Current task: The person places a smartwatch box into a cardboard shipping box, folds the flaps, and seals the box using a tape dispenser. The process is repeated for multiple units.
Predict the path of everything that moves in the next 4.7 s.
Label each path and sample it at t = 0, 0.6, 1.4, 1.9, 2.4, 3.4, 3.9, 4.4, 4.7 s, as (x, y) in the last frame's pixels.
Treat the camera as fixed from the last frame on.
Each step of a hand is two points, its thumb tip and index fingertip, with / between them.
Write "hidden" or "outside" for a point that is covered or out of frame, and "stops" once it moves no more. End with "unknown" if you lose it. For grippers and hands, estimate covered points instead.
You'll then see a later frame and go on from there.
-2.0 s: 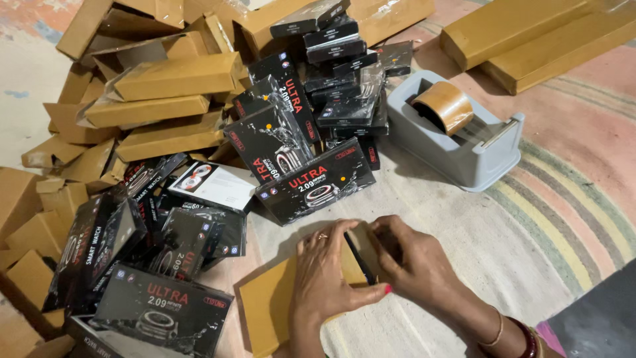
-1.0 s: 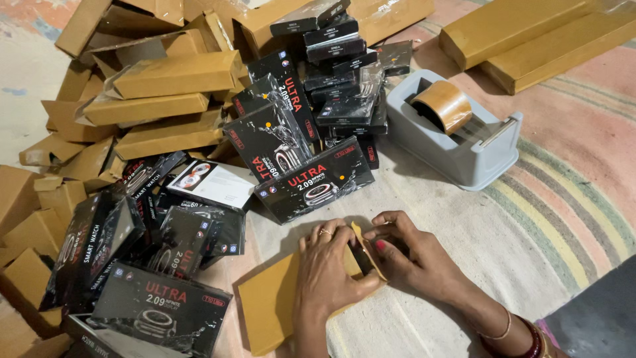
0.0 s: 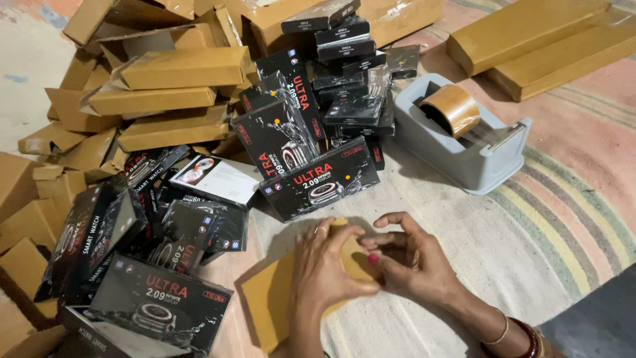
brown cardboard shipping box: (308, 282) (332, 262) (330, 264) (333, 263) (334, 262) (329, 263) (327, 264) (326, 267) (323, 262)
left hand: (371, 287)/(359, 222) (401, 243)/(375, 203) (397, 246)/(373, 206) (401, 245)/(374, 203) (402, 245)/(374, 204) (393, 251)/(361, 197) (368, 247)/(359, 180) (384, 267)/(352, 184) (331, 269)/(264, 258)
right hand: (378, 257)/(377, 225) (487, 127)/(506, 121) (517, 135)/(517, 138) (530, 146)/(531, 151) (536, 163)/(547, 165) (377, 213)/(392, 157) (371, 231)/(363, 213) (371, 239)/(354, 219) (372, 241)/(363, 203)

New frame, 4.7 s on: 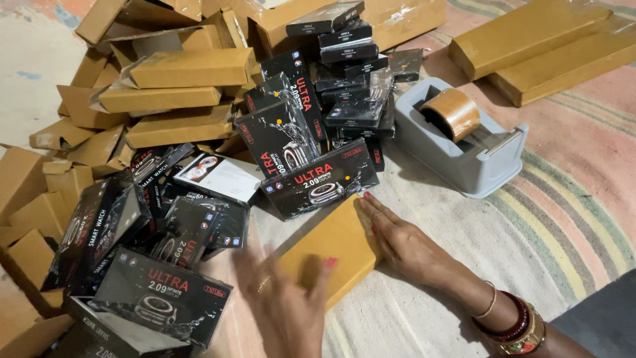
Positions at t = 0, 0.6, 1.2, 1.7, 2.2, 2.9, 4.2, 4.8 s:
brown cardboard shipping box: (324, 257) (327, 252) (362, 276) (349, 265) (363, 242) (356, 233) (491, 148) (522, 95)
left hand: (332, 264)/(266, 251) (294, 286)/(252, 267) (278, 280)/(278, 251) (294, 258)/(284, 230) (308, 237)/(291, 218) (254, 279)/(260, 248) (320, 274)/(316, 243) (321, 249)/(322, 235)
right hand: (373, 237)/(365, 199) (383, 225)/(370, 185) (389, 227)/(371, 200) (364, 239)/(355, 203) (309, 281)/(301, 238) (412, 178)/(396, 167) (548, 159)/(558, 116) unknown

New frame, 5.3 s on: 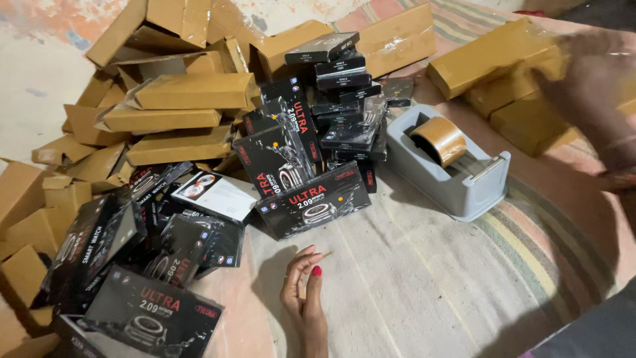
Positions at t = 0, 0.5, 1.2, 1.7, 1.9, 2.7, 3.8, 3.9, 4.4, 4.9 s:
brown cardboard shipping box: (193, 92) (193, 92) (193, 92) (193, 92) (193, 92) (208, 96) (298, 357) (303, 353) (313, 325) (316, 320)
black ULTRA smartwatch box: (314, 201) (314, 201) (310, 206) (342, 251) (346, 247) (353, 249) (411, 232) (429, 195) (422, 196) (386, 215)
brown cardboard shipping box: (494, 57) (476, 53) (487, 55) stops
left hand: (316, 270)/(319, 258) (321, 276)/(321, 263) (327, 267)/(327, 257) (263, 296)/(270, 288) (238, 230)/(231, 227) (179, 148)/(192, 144) (371, 344)/(347, 291) (374, 354)/(349, 287) (368, 286)/(350, 259) (369, 281)/(349, 261)
right hand: (515, 83)/(532, 45) (453, 95)/(462, 62) (324, 200)/(323, 165) (350, 226)/(343, 207) (355, 247)/(338, 225) (348, 262)/(326, 232) (436, 249)/(402, 210) (471, 213)/(416, 198) (469, 247)/(409, 219) (410, 272)/(408, 200)

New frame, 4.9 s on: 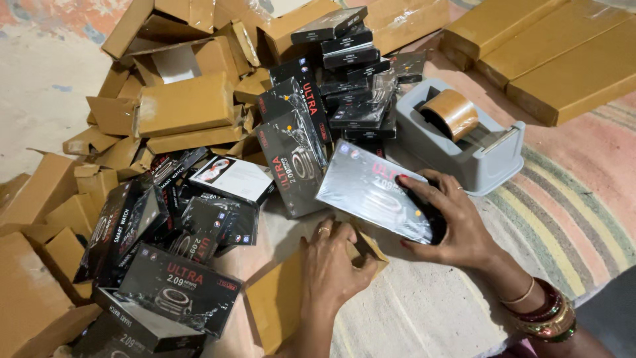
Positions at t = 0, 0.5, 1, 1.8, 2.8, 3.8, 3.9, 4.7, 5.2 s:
brown cardboard shipping box: (310, 288) (312, 285) (311, 285) (302, 288) (302, 281) (316, 261) (324, 260) (310, 265) (308, 265)
black ULTRA smartwatch box: (382, 193) (391, 209) (422, 210) (373, 236) (358, 247) (378, 232) (374, 235) (363, 230) hidden
left hand: (368, 257)/(350, 239) (386, 273)/(348, 225) (388, 274)/(337, 217) (374, 290)/(334, 214) (369, 281)/(336, 210) (392, 269)/(356, 189) (392, 269)/(357, 190) (382, 256)/(346, 191) (382, 268)/(342, 194)
right hand: (408, 248)/(405, 178) (419, 255)/(401, 187) (485, 243)/(419, 195) (422, 243)/(358, 209) (377, 246)/(359, 231) (379, 228)/(381, 236) (378, 231)/(380, 235) (373, 226)/(372, 208) (367, 234)/(370, 218)

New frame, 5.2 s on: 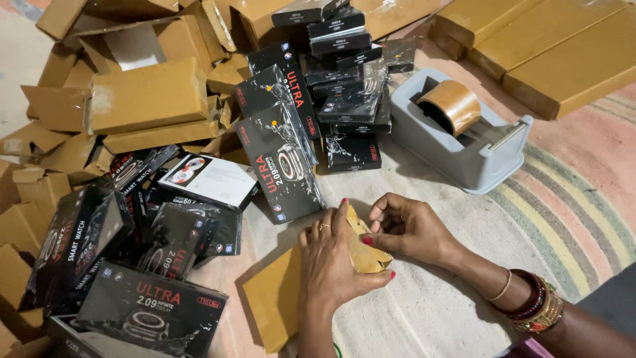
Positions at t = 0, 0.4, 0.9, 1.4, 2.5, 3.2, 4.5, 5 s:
left hand: (388, 279)/(340, 199) (386, 278)/(349, 206) (382, 277)/(332, 201) (384, 278)/(340, 202) (379, 278)/(363, 235) (379, 278)/(359, 240) (377, 275)/(352, 230) (375, 277)/(345, 224)
right hand: (369, 242)/(372, 224) (367, 240)/(371, 228) (371, 240)/(354, 222) (359, 231)/(352, 220) (435, 222)/(432, 201) (495, 118)/(492, 117) (413, 228)/(406, 222) (361, 236)/(373, 187)

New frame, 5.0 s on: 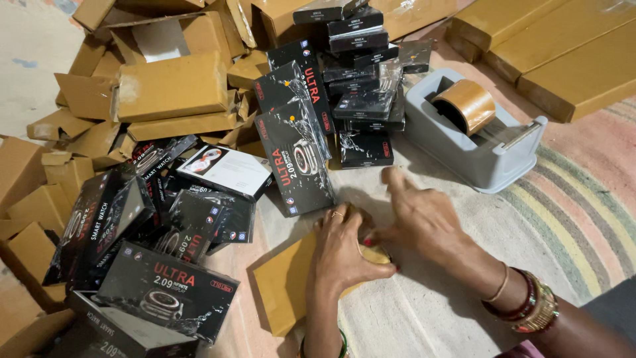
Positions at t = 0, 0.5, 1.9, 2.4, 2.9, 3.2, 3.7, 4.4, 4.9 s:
brown cardboard shipping box: (318, 271) (319, 272) (317, 275) (323, 271) (318, 269) (317, 269) (360, 252) (349, 254) (361, 252)
left hand: (386, 270)/(359, 218) (369, 267)/(369, 221) (371, 278)/(367, 215) (286, 292)/(244, 278) (285, 299)/(251, 284) (274, 306)/(246, 282) (272, 298)/(269, 268) (314, 279)/(290, 252) (307, 278)/(287, 253)
right hand: (375, 229)/(388, 183) (370, 277)/(368, 231) (374, 268)/(380, 261) (386, 250)/(386, 218) (361, 268)/(365, 223) (370, 262)/(356, 219) (435, 203)/(424, 187) (388, 247)/(394, 204) (327, 292)/(326, 243)

